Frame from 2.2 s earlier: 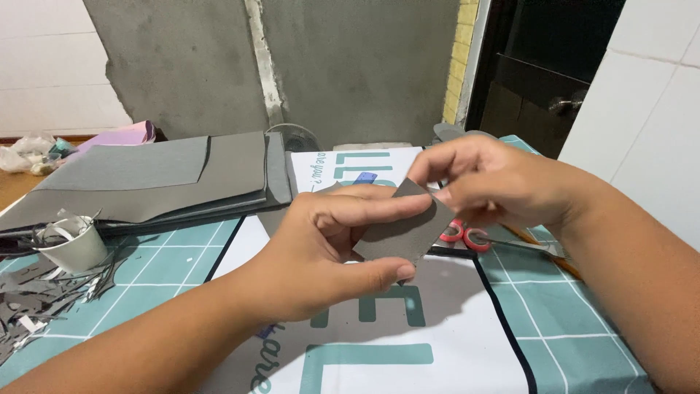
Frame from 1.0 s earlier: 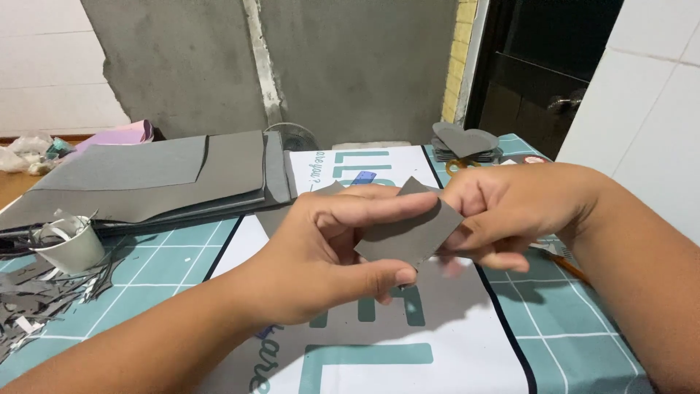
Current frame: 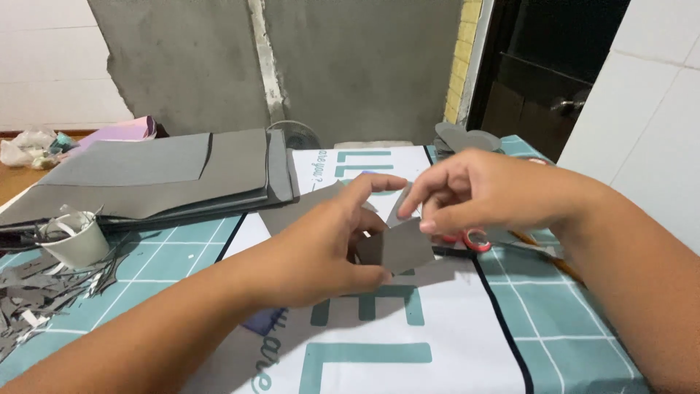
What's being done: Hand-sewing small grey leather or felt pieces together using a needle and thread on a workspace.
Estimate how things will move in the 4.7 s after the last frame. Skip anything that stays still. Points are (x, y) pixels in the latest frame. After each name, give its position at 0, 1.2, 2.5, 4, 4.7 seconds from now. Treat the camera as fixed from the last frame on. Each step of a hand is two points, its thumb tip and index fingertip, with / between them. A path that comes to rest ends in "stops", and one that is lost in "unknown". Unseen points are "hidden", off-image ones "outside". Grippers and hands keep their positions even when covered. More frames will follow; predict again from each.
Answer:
small stitched grey leather pieces: (398, 247) (424, 294) (409, 296) (421, 281) (412, 274)
needle with dark thread: hidden hidden (423, 282) (435, 298) (434, 298)
left hand: (387, 280)/(404, 187) (388, 294)/(388, 248) (393, 310)/(391, 298) (388, 303)/(392, 298) (392, 320)/(398, 294)
right hand: (421, 226)/(402, 225) (449, 269)/(468, 294) (436, 306)/(428, 328) (443, 302)/(465, 333) (437, 302)/(441, 329)

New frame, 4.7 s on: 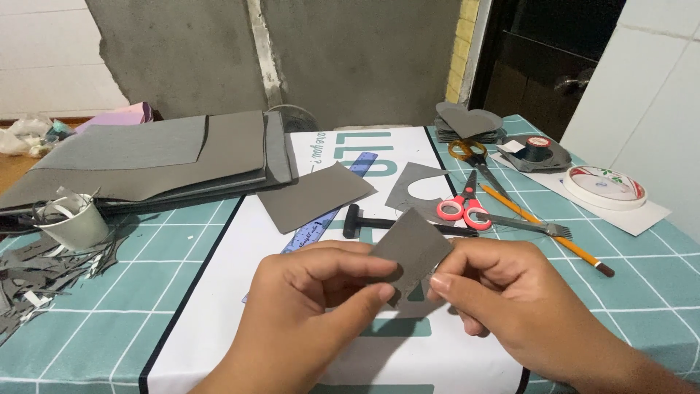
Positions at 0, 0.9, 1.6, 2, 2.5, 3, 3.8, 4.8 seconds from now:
small stitched grey leather pieces: (409, 250) (357, 266) (354, 264) (353, 261) (356, 261) (358, 259) (405, 267) (403, 252)
needle with dark thread: (431, 274) (415, 267) (418, 268) (419, 270) (419, 271) (420, 268) hidden (437, 297)
left hand: (389, 294)/(395, 268) (364, 272)/(349, 198) (361, 266)/(345, 200) (362, 265)/(344, 198) (364, 266)/(347, 199) (366, 266)/(345, 198) (380, 278)/(369, 226) (370, 279)/(362, 221)
right hand: (434, 278)/(438, 304) (434, 274)/(432, 296) (426, 274)/(412, 294) (427, 274)/(416, 294) (427, 276)/(419, 298) (435, 271)/(428, 296) (435, 272)/(448, 287) (440, 259)/(449, 273)

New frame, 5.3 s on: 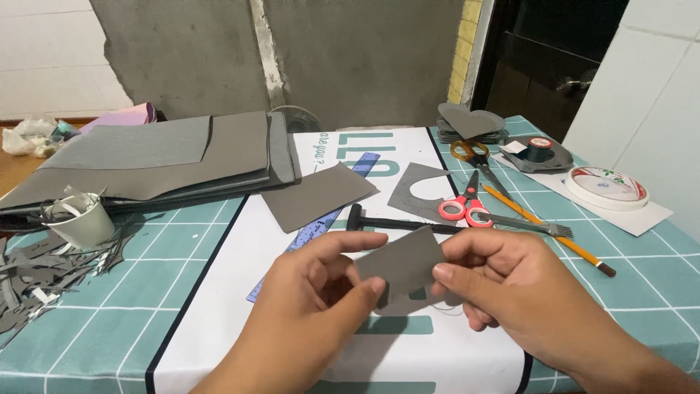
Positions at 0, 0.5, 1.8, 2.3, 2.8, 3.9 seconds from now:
small stitched grey leather pieces: (401, 265) (402, 282) (260, 206) (33, 144) hidden (397, 257)
needle with dark thread: (443, 300) hidden (488, 171) (451, 152) (474, 148) (455, 270)
left hand: (379, 283)/(389, 245) (390, 320)/(441, 301) (298, 239)/(248, 187) (67, 164)/(33, 144) unknown
right hand: (438, 268)/(433, 273) (431, 275)/(425, 278) (570, 173)/(557, 167) (598, 157)/(590, 155) (608, 147)/(596, 146) (471, 266)/(463, 253)

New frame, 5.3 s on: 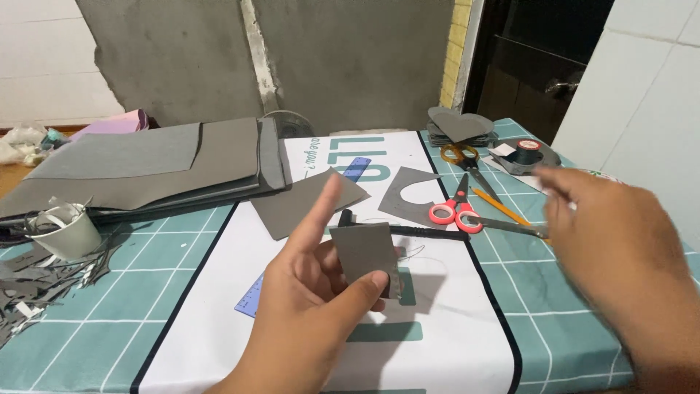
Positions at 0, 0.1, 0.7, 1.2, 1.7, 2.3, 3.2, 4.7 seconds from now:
small stitched grey leather pieces: (366, 260) (368, 259) (388, 267) (428, 254) (402, 266) (404, 277) (390, 298) (386, 291)
needle with dark thread: (421, 257) (444, 292) (441, 291) (433, 272) (425, 252) (464, 260) (468, 287) (468, 287)
left hand: (382, 276)/(334, 179) (384, 277)/(325, 182) (401, 287)/(380, 213) (396, 284)/(414, 264) (376, 264)/(389, 236) (364, 261)/(369, 214) (377, 368)/(378, 308) (355, 312)/(357, 262)
right hand: (556, 202)/(536, 176) (583, 209)/(559, 151) (419, 286)/(419, 296) (436, 272)/(434, 280) (448, 263)/(441, 266) (478, 228)/(478, 214) (525, 284)/(449, 210) (403, 232)/(404, 232)

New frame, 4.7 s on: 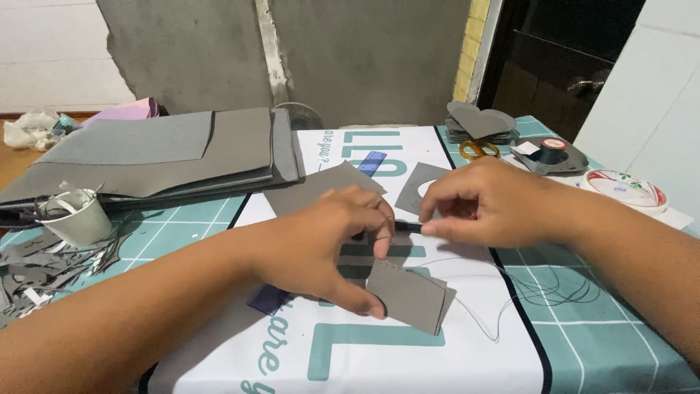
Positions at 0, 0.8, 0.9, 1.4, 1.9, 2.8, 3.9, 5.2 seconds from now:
small stitched grey leather pieces: (410, 295) (419, 281) (419, 279) (421, 281) (416, 281) (420, 286) (397, 216) (412, 211)
needle with dark thread: (509, 298) (509, 298) (509, 298) (509, 298) (509, 298) (509, 298) (492, 267) (481, 262)
left hand: (377, 317)/(379, 263) (386, 259)/(386, 262) (384, 259)/(386, 262) (387, 264)/(381, 264) (383, 263)/(382, 265) (396, 284)/(397, 280) (391, 222)/(397, 168) (378, 196)/(387, 161)
right hand: (427, 233)/(427, 232) (428, 259)/(431, 266) (429, 257)/(430, 264) (445, 236)/(433, 261) (428, 274)/(439, 270) (436, 286)/(451, 273) (420, 235)/(434, 235) (431, 206)/(463, 224)

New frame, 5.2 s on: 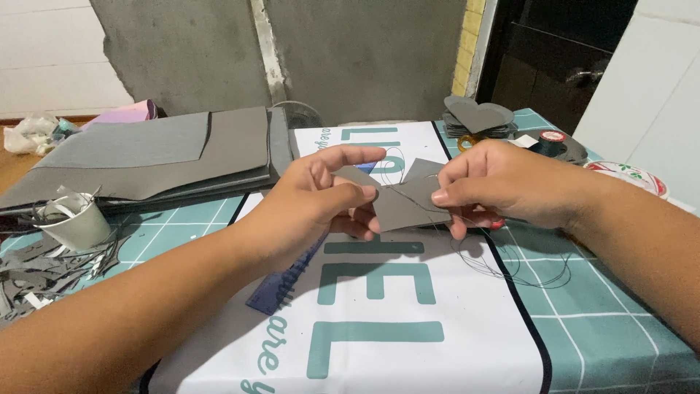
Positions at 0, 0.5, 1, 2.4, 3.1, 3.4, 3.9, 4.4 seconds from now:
small stitched grey leather pieces: (411, 205) (408, 212) (408, 213) (411, 231) (414, 243) (414, 236) (410, 215) (399, 209)
needle with dark thread: (481, 254) (480, 254) (480, 255) (483, 266) (479, 275) (479, 269) (478, 259) (472, 257)
left hand: (376, 190)/(385, 155) (388, 206)/(383, 166) (388, 207)/(384, 169) (390, 220)/(406, 175) (393, 242)/(416, 223) (392, 237)/(417, 219) (388, 217)/(402, 197) (388, 219)/(383, 205)
right hand: (430, 200)/(462, 217) (426, 208)/(460, 221) (425, 203)/(457, 220) (438, 232)/(452, 239) (444, 253)/(446, 247) (442, 241)/(442, 228) (430, 222)/(433, 208) (422, 216)/(433, 200)

